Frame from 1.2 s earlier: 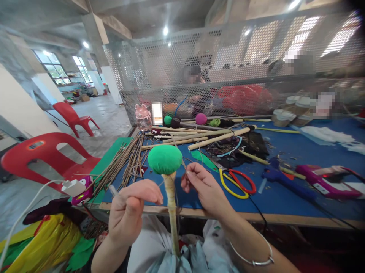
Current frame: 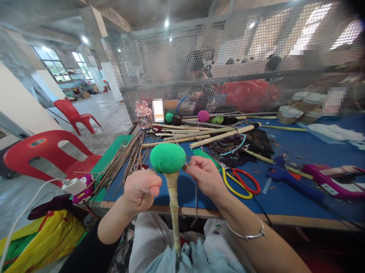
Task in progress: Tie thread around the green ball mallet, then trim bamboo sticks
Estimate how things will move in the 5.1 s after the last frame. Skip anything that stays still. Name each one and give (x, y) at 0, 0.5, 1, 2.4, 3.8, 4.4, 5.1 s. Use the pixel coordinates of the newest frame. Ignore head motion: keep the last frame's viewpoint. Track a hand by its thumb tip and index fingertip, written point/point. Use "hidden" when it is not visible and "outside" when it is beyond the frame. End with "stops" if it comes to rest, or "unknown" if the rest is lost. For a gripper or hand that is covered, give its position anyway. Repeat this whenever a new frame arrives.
green ball mallet with bamboo handle: (169, 167) (168, 168) (168, 169) (170, 170) (166, 170) (162, 168) (161, 169)
thin grey thread: (182, 169) (181, 170) (171, 189) (178, 175) (180, 214) (163, 184) (171, 217)
left hand: (157, 192)/(160, 192) (129, 166)/(138, 175) (135, 226)/(137, 241) (157, 189)/(165, 199) (174, 212)/(176, 211) (140, 184)/(153, 195) (135, 195)/(143, 180)
right hand: (186, 168)/(199, 174) (181, 169)/(195, 175) (178, 170)/(195, 177) (187, 173)/(200, 183) (193, 195)/(176, 188) (170, 185)/(165, 180) (177, 184)/(169, 188)

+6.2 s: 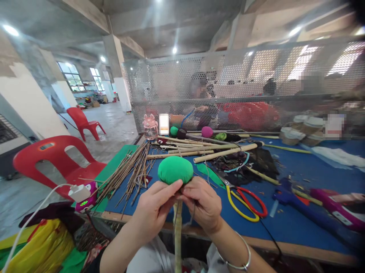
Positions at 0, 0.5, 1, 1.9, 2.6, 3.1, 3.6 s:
thin grey thread: (181, 194) (183, 195) (181, 196) (176, 192) (172, 192) (163, 195) (170, 188)
left hand: (172, 199)/(184, 185) (179, 196)/(187, 191) (175, 197)/(183, 195) (169, 202)/(174, 203) (156, 207)/(164, 198) (107, 208)/(74, 192) (148, 186)/(150, 207)
right hand: (181, 197)/(181, 197) (185, 197)/(185, 193) (183, 196)/(186, 192) (179, 191)/(182, 191) (178, 187)/(182, 191) (179, 186)/(183, 191) (183, 186)/(188, 191)

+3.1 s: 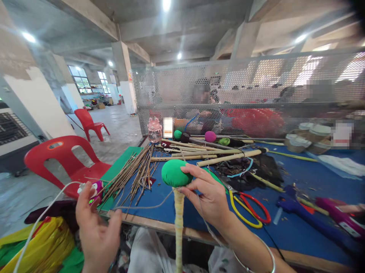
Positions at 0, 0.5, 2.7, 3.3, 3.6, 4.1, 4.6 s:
green ball mallet with bamboo handle: (176, 180) (178, 180) (150, 182) (169, 160) (163, 169) (171, 183) (166, 163)
thin grey thread: (168, 196) (175, 189) (171, 233) (163, 205) (176, 218) (190, 233) (193, 190)
left hand: (115, 206)/(87, 188) (154, 186)/(156, 206) (114, 155)/(138, 147) (142, 156)/(165, 153) (176, 182)/(177, 181) (161, 198)/(183, 191) (175, 180)/(179, 175)
right hand: (183, 188)/(187, 193) (187, 188)/(192, 193) (206, 263)/(200, 270) (205, 232)/(204, 252) (199, 244)/(194, 250) (177, 196)/(177, 190) (198, 168)/(200, 178)

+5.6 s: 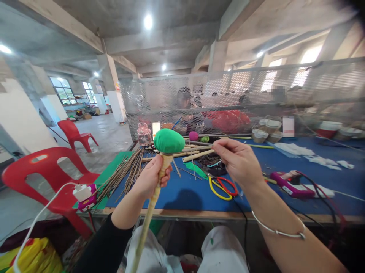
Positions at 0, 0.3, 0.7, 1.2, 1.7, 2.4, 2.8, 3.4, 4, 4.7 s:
green ball mallet with bamboo handle: (168, 148) (171, 154) (200, 196) (178, 183) (170, 176) (173, 174) (177, 175) stops
thin grey thread: (193, 151) (186, 160) (187, 187) (186, 192) (182, 197) (180, 200) (181, 198) stops
blue hot glue gun: (257, 182) (257, 182) (257, 182) (257, 182) (257, 182) (254, 178) (222, 188) (202, 192) (208, 192) (246, 176)
left hand: (161, 153)/(170, 160) (167, 165)/(172, 175) (193, 204)/(190, 214) (175, 193)/(177, 198) (169, 186)/(169, 189) (171, 181)/(171, 185) (175, 182)/(176, 186) (176, 182)/(176, 188) stops
right hand: (211, 147)/(210, 149) (191, 159)/(190, 162) (186, 182)/(187, 182) (187, 191)/(192, 199) (192, 206)/(192, 218) (255, 183)/(257, 171) (221, 197)/(218, 198) (206, 202)/(200, 190) (215, 203)/(208, 190) (223, 182)/(222, 171)

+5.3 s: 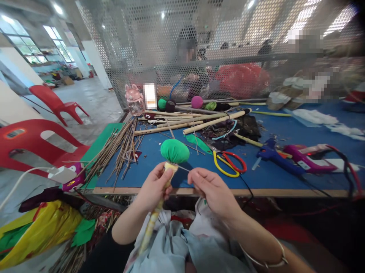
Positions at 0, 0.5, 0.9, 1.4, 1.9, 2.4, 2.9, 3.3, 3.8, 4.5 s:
green ball mallet with bamboo handle: (173, 157) (182, 161) (209, 178) (168, 155) (185, 168) (171, 158) (176, 162) (179, 162) (179, 165) (181, 166)
thin grey thread: (184, 169) (189, 172) (190, 170) (178, 164) (184, 177) (176, 169) (183, 171) (184, 172) (183, 173) (187, 175)
left hand: (174, 168)/(174, 169) (175, 176)/(176, 178) (201, 187)/(193, 189) (165, 167)/(164, 170) (176, 182)/(177, 184) (167, 169)/(166, 174) (169, 172)/(170, 176) (175, 178)/(176, 179) (170, 175)/(179, 183) (173, 178)/(175, 183)
right hand: (190, 173)/(190, 185) (187, 171)/(189, 177) (176, 166)/(180, 160) (185, 164)/(190, 174) (184, 165)/(185, 169) (181, 178)/(185, 180) (188, 171)/(187, 177) (184, 173)/(186, 175) (184, 174)/(188, 175) (189, 172)/(189, 175)

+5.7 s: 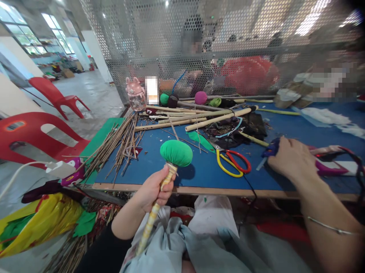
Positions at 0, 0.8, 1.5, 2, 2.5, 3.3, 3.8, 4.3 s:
green ball mallet with bamboo handle: (175, 159) (181, 158) stops
thin grey thread: (177, 173) (182, 170) (180, 168) (180, 168) (182, 170) (185, 169) (185, 167) (179, 165)
blue hot glue gun: (273, 149) (235, 178) (209, 191) (208, 190) (216, 194) (281, 153) stops
left hand: (168, 165)/(174, 179) (174, 164)/(178, 175) (175, 167)/(176, 177) (175, 166)/(176, 176) (176, 166)/(177, 176) (178, 165)/(178, 176) (175, 166)/(176, 177) (175, 167)/(174, 179)
right hand: (270, 151)/(275, 144) (235, 184)/(235, 162) (214, 198)/(206, 177) (213, 198)/(205, 177) (222, 204)/(211, 181) (226, 169)/(220, 168) (194, 172)/(197, 187) (186, 164)/(191, 180)

